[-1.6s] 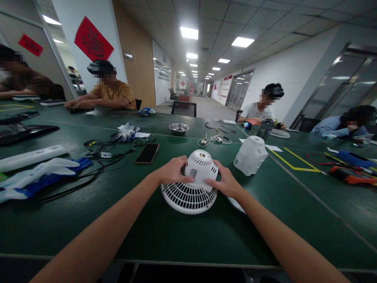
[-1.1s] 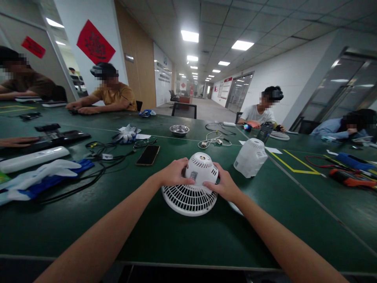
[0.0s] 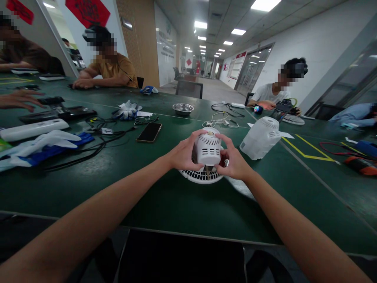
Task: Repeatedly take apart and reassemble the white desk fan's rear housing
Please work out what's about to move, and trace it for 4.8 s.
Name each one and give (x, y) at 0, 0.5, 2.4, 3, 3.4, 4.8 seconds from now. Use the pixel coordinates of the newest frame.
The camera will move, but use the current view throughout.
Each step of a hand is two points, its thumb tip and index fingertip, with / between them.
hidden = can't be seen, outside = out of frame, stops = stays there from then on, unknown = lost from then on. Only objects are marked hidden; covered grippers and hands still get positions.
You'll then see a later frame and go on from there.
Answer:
white round fan grille with motor: (201, 167) (202, 163) hidden (194, 139) stops
small white vented motor cover: (208, 149) (210, 148) (234, 146) (234, 146) hidden (252, 119)
large white plastic fan housing: (260, 138) (260, 138) (263, 138) (269, 120) (252, 129) (276, 137)
right hand: (215, 167)/(216, 136) (212, 163)/(219, 132) (260, 139)/(281, 128) (256, 131)/(272, 129) (247, 135)/(262, 133) (248, 135)/(265, 127)

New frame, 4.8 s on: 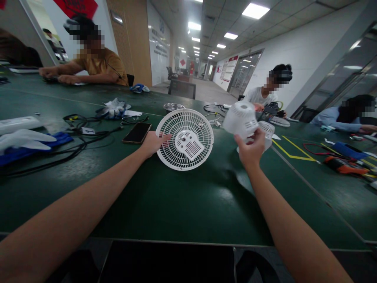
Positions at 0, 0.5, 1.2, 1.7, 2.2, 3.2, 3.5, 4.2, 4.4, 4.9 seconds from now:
white round fan grille with motor: (184, 140) (183, 140) (183, 141) (184, 141) (190, 140) (183, 161) (183, 161) (183, 163) (181, 167) (181, 169)
small white vented motor cover: (240, 120) (215, 147) (215, 147) (218, 143) (220, 143) (220, 143) (218, 140) (195, 144) (194, 147) (195, 148)
large white plastic fan housing: (263, 136) (263, 136) (254, 139) stops
left hand: (171, 136)/(169, 138) (171, 136)/(169, 137) (171, 137)/(168, 139) (172, 136)/(169, 138) (172, 130)/(170, 132) (175, 139)/(175, 143) (176, 139)/(172, 145) (185, 141)/(188, 141) (188, 155)/(188, 143) (187, 160)/(189, 145)
right hand: (236, 135)/(253, 128) (219, 143)/(229, 138) (253, 140)/(268, 130) (215, 149)/(222, 135) (208, 145)/(199, 145) (216, 147)/(226, 133) (220, 142)/(225, 137) (197, 157)/(205, 133) (197, 159)/(203, 134) (197, 162)/(203, 133)

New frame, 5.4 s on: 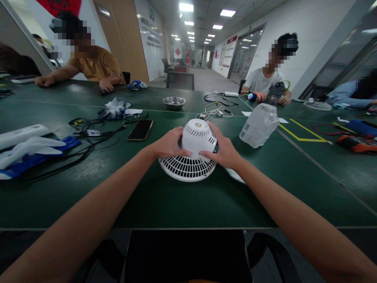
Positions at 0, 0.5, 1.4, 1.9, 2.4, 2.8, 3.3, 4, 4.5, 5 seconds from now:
white round fan grille with motor: (188, 160) (197, 158) (198, 154) (198, 134) (198, 140) (189, 136) stops
small white vented motor cover: (199, 138) (202, 138) (205, 133) (217, 122) (225, 124) (232, 135) (232, 135) hidden hidden (256, 108)
large white plastic fan housing: (259, 126) (259, 126) (259, 126) (259, 126) (259, 126) (264, 123) (262, 120) (264, 119) (264, 122) (265, 125)
left hand: (191, 154)/(193, 135) (195, 161)/(194, 118) (194, 141)/(189, 117) (169, 120)/(177, 122) (183, 131)/(180, 132) (178, 131)/(174, 131) stops
right hand: (201, 153)/(206, 120) (208, 158)/(207, 125) (206, 148)/(214, 117) (218, 133)/(219, 122) (224, 134)/(227, 124) (243, 130)/(251, 117) (252, 128)/(269, 126) (258, 126)/(274, 122) (264, 120)/(281, 114) (253, 122)/(279, 108)

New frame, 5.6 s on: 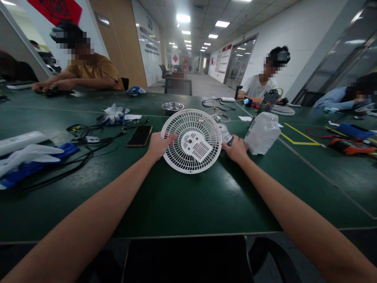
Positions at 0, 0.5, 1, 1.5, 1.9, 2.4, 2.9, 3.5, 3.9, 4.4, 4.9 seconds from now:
white round fan grille with motor: (191, 141) (194, 138) (191, 156) stops
small white vented motor cover: (224, 135) (222, 135) (219, 134) (219, 136) (222, 134) (217, 133) stops
right hand: (222, 142)/(232, 135) (214, 139)/(204, 142) (208, 154)/(210, 138) (219, 144)/(224, 127) (233, 131)/(230, 132) (227, 133)/(221, 136) stops

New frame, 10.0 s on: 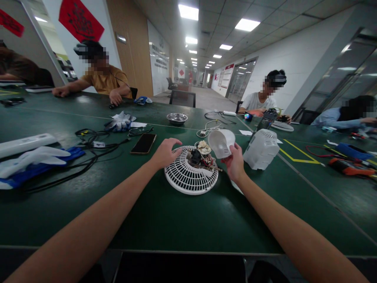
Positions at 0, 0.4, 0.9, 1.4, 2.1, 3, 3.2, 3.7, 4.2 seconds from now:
small white vented motor cover: (221, 144) (202, 149) (202, 154) (202, 155) (203, 155) (200, 158) stops
left hand: (183, 150)/(184, 146) (188, 155)/(194, 145) (195, 164)/(192, 153) (194, 165)/(193, 154) (194, 166)/(194, 156) (196, 174)/(196, 136) (198, 182)/(197, 136) (198, 178)/(200, 140) (198, 177)/(200, 141)
right hand: (230, 146)/(231, 143) (207, 162)/(216, 142) (207, 166)/(213, 144) (210, 164)/(212, 143) (207, 168)/(212, 142) (207, 171)/(211, 143) (207, 176)/(209, 145) stops

